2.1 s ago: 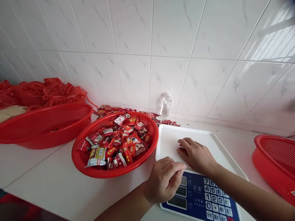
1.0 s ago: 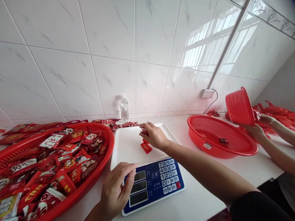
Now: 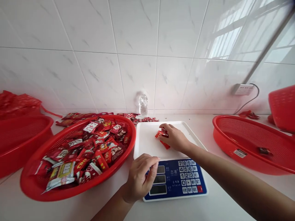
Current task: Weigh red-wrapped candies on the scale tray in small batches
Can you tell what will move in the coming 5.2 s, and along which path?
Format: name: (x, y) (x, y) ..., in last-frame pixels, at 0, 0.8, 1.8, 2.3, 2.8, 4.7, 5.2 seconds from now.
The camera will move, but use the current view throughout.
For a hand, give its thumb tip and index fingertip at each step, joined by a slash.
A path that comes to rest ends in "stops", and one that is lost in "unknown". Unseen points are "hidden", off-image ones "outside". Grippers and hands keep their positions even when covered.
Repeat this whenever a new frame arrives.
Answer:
handful of red-wrapped candies: (164, 132) (164, 123) (122, 155) outside outside stops
left hand: (156, 166)/(162, 162) (147, 147)/(149, 137) (114, 136)/(118, 139) outside (143, 134)/(148, 128) (120, 150)/(128, 140) (122, 140)/(126, 136)
right hand: (160, 137)/(160, 129) (158, 128)/(156, 125) (165, 176)/(163, 139) unknown

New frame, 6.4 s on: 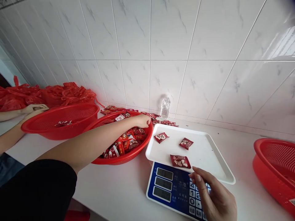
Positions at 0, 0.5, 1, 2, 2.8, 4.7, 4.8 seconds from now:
left hand: (148, 129)/(150, 128) (142, 132)/(146, 131) (168, 138)/(172, 135) (180, 153)/(185, 147) (130, 129)/(132, 127) (132, 143)/(136, 141) (129, 146)/(134, 143)

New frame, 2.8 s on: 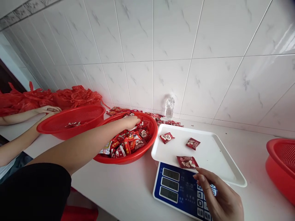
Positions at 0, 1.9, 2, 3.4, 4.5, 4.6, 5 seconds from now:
batch of dark red and orange candies: (183, 148) (183, 148) (183, 148) (183, 148) (178, 133) (179, 131) (233, 125)
left hand: (135, 128)/(137, 126) (138, 143)/(141, 141) (135, 146)/(140, 143) (170, 139)/(174, 134) (156, 163)/(161, 161) (156, 162)/(161, 160) (156, 161)/(162, 157)

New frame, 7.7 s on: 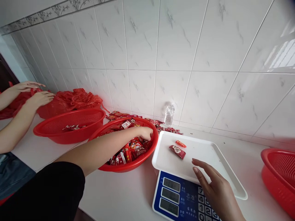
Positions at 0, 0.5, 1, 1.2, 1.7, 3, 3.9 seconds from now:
batch of mixed red-wrapped candies: (178, 150) (178, 150) (178, 150) (178, 150) (178, 150) (183, 151) (191, 154)
right hand: (196, 168)/(193, 163) (201, 170)/(195, 165) (201, 171)/(195, 165) (200, 171)/(195, 166) (200, 171)/(195, 166) (205, 169)/(198, 164) (209, 169)/(203, 165)

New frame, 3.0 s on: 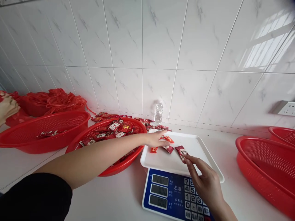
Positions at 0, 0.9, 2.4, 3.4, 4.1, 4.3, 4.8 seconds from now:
batch of mixed red-wrapped candies: (170, 148) (177, 151) (180, 150) (174, 146) (167, 142) (167, 143) (169, 150)
left hand: (172, 146)/(170, 132) (147, 130)/(152, 127) (181, 148)/(177, 135) (148, 168)/(153, 162) (151, 170)/(154, 164) unknown
right hand: (188, 163)/(183, 159) (191, 163)/(187, 159) (195, 158)/(191, 155) (183, 158)/(179, 154) (161, 151)/(161, 137) (161, 150)/(162, 140) (163, 154)/(167, 149)

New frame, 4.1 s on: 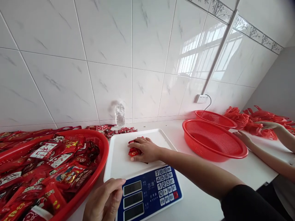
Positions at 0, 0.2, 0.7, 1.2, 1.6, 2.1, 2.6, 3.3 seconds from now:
batch of mixed red-wrapped candies: (135, 149) (135, 150) (138, 157) (145, 149) (151, 147) (147, 153) (153, 141) (177, 131)
right hand: (130, 162)/(128, 146) (129, 162)/(129, 148) (132, 164)/(136, 157) (137, 152)/(143, 152) (142, 148)/(151, 151) (142, 155)/(149, 152) (145, 143)/(153, 145) (172, 125)/(172, 126)

